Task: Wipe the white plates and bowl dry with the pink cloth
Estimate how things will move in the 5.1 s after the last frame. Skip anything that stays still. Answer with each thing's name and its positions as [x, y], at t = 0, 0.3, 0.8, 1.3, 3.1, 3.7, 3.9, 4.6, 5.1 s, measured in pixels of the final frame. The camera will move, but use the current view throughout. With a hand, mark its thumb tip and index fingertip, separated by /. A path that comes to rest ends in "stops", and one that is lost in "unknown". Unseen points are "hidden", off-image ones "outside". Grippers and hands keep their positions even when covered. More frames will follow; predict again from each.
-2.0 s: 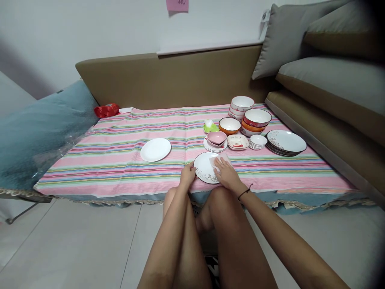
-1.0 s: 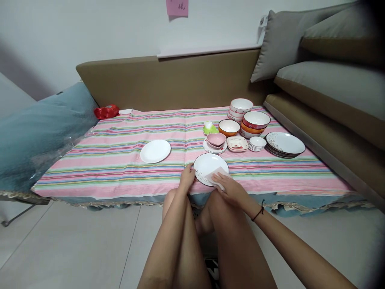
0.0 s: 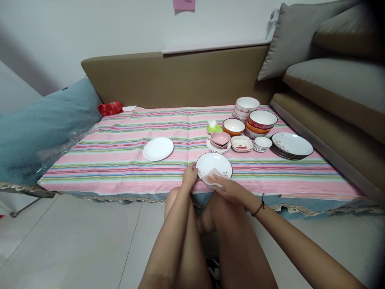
pale pink cloth: [213, 179] [223, 168] [220, 176] [209, 172] [226, 169] [207, 173] [217, 181] [208, 172] [226, 169]
right hand: [214, 186]/[206, 178] [220, 174]/[217, 165] [219, 182]/[212, 174] [207, 179]/[201, 172] [222, 176]/[220, 167] [205, 181]/[198, 174] [219, 187]/[210, 180] [206, 179]/[199, 171] [223, 176]/[220, 167]

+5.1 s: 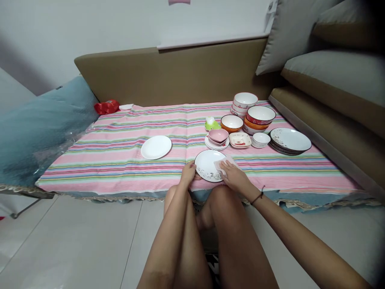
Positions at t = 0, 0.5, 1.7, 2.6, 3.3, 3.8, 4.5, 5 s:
pale pink cloth: [224, 166] [211, 173] [224, 166] [223, 174] [222, 174] [212, 176] [214, 172] [217, 172]
left hand: [196, 166]/[200, 162] [197, 165]/[200, 163] [197, 166]/[200, 162] [198, 167]/[200, 161] [198, 166]/[200, 161] [198, 168]/[200, 162] [196, 170]/[188, 159] [198, 169]/[192, 160]
right hand: [221, 173]/[218, 164] [210, 179]/[202, 172] [222, 174]/[218, 165] [224, 182]/[215, 175] [217, 179]/[214, 174] [209, 187]/[205, 174] [210, 181]/[205, 172] [212, 182]/[209, 171]

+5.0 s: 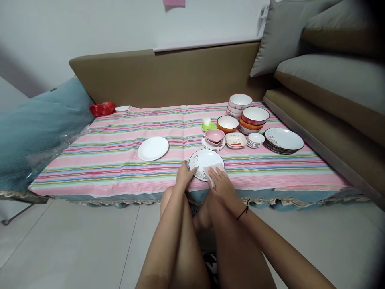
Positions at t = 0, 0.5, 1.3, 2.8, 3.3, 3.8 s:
pale pink cloth: [214, 173] [209, 173] [212, 172] [213, 173] [211, 172] [206, 175]

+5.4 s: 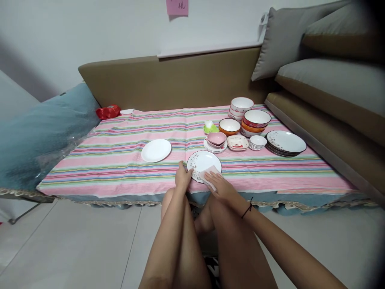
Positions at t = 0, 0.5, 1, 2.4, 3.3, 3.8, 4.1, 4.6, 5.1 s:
pale pink cloth: [210, 176] [213, 172] [207, 173] [214, 170] [216, 168] [200, 169] [211, 175] [203, 161] [200, 170]
right hand: [209, 183]/[203, 174] [210, 182]/[204, 172] [207, 182]/[201, 173] [210, 179]/[207, 170] [213, 175]/[208, 166] [198, 178]/[193, 169] [211, 182]/[204, 176] [199, 167]/[196, 159] [197, 177]/[192, 171]

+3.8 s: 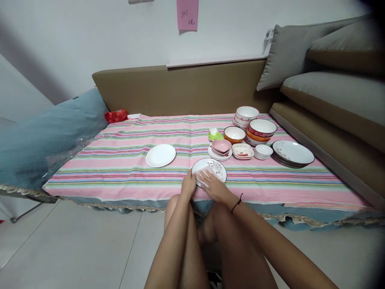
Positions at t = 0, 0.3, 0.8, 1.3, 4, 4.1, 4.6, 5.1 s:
pale pink cloth: [204, 176] [216, 183] [208, 168] [205, 177] [214, 182] stops
left hand: [194, 174]/[194, 169] [194, 179]/[196, 169] [194, 177]/[195, 168] [195, 174]/[195, 169] [207, 192]/[212, 186] [206, 191]/[211, 189] [206, 177]/[204, 186] [205, 190]/[209, 182]
right hand: [202, 185]/[197, 176] [215, 190]/[209, 183] [203, 174]/[201, 166] [202, 185]/[196, 178] [242, 200]/[237, 186] [237, 193]/[232, 181] [225, 182]/[224, 185] [224, 184]/[225, 185]

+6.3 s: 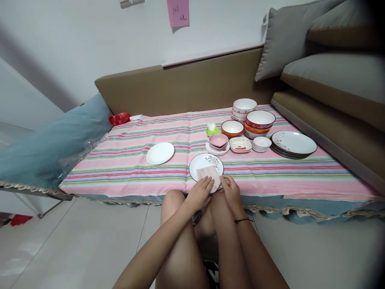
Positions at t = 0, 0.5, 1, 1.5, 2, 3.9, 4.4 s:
left hand: [210, 195]/[215, 181] [203, 191]/[210, 189] [185, 170]/[184, 167] [206, 176]/[209, 171] [209, 178]/[208, 168] unknown
right hand: [221, 177]/[220, 178] [218, 180]/[220, 177] [218, 180]/[216, 178] [218, 181]/[216, 178] [214, 187]/[215, 177] [205, 185]/[205, 187] [205, 195]/[202, 181]

